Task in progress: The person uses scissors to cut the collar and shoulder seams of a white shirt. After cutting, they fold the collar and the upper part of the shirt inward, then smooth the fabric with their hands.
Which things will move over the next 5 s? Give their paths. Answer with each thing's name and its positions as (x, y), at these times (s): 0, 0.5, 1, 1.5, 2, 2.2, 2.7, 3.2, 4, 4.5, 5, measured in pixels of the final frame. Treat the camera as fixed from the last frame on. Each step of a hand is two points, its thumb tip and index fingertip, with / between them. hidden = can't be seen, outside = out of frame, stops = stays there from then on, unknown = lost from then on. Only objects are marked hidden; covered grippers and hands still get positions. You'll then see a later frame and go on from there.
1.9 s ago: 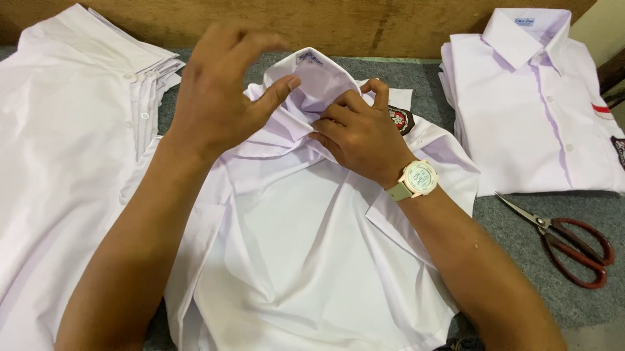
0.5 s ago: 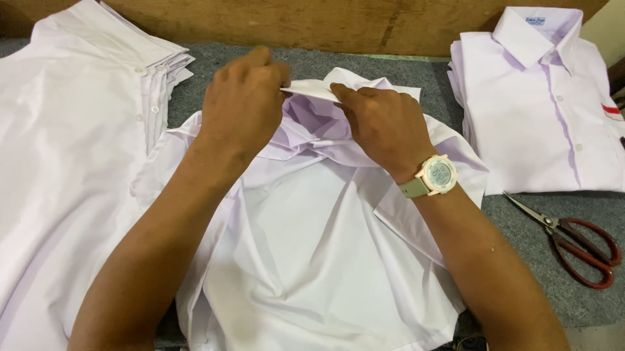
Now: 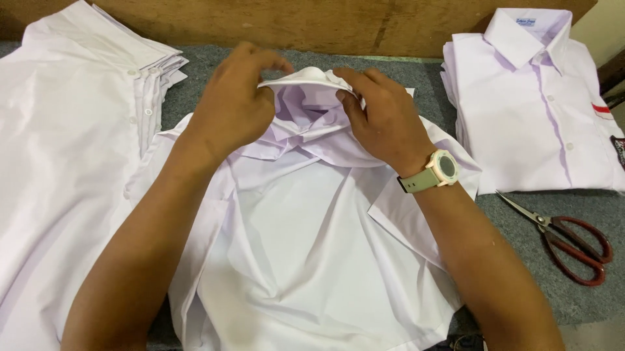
left hand: (255, 93)/(288, 75) (274, 75)/(283, 63) (295, 110)/(292, 55) (285, 90)/(281, 61) (299, 114)/(291, 100) (299, 110)/(288, 102) (294, 105)/(285, 93) (307, 124)/(290, 116) (303, 107)/(269, 79) (292, 106)/(289, 93) (274, 102)/(280, 68)
right hand: (344, 97)/(336, 73) (330, 117)/(334, 102) (339, 104)/(357, 97) (345, 97)/(362, 88) (336, 102)/(341, 93) (338, 103)/(351, 101) (342, 97)/(358, 80) (335, 100)/(338, 95) (327, 125)/(336, 89) (338, 109)/(336, 101) (355, 91)/(363, 74)

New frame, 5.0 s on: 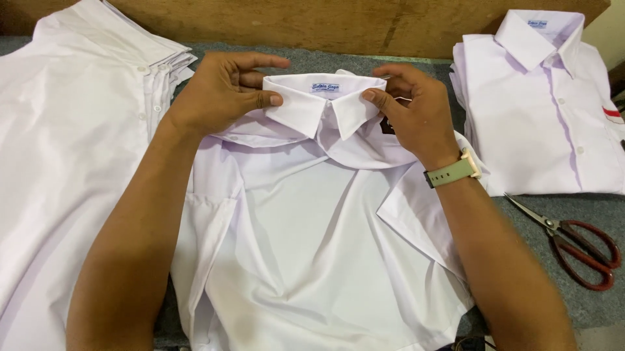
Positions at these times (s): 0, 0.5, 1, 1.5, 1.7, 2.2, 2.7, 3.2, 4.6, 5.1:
white shirt with chest badge: (325, 206) (325, 206) (325, 206) (321, 197) (320, 199) (320, 206) (327, 201) (326, 192) (328, 196) (328, 188)
left hand: (284, 102)/(290, 67) (289, 97)/(284, 88) (280, 80)/(280, 77) (213, 31)/(213, 30) (204, 41)/(200, 24) (280, 84)/(265, 48) (265, 69)/(257, 84) (237, 63)/(240, 66) (261, 63)/(270, 60) (232, 11)/(217, 56)
right hand: (365, 92)/(373, 75) (352, 106)/(369, 106) (360, 91)/(382, 68) (396, 98)/(397, 104) (378, 130)/(385, 104) (378, 108)/(379, 95) (427, 73)/(435, 79) outside (461, 51)/(462, 59) outside

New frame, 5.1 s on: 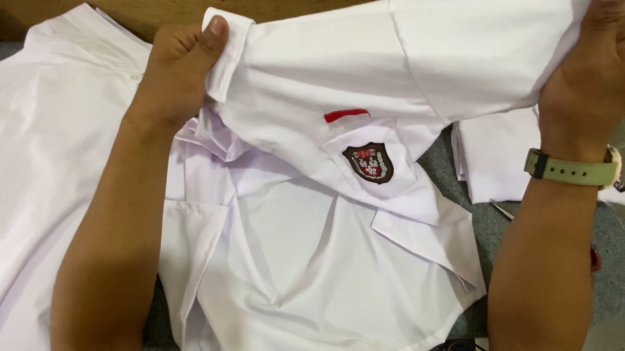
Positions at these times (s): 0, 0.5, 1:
left hand: (228, 24)/(212, 66) (249, 30)/(244, 51) (275, 61)/(248, 2)
right hand: (601, 0)/outside (528, 12)/outside (490, 53)/(511, 28)

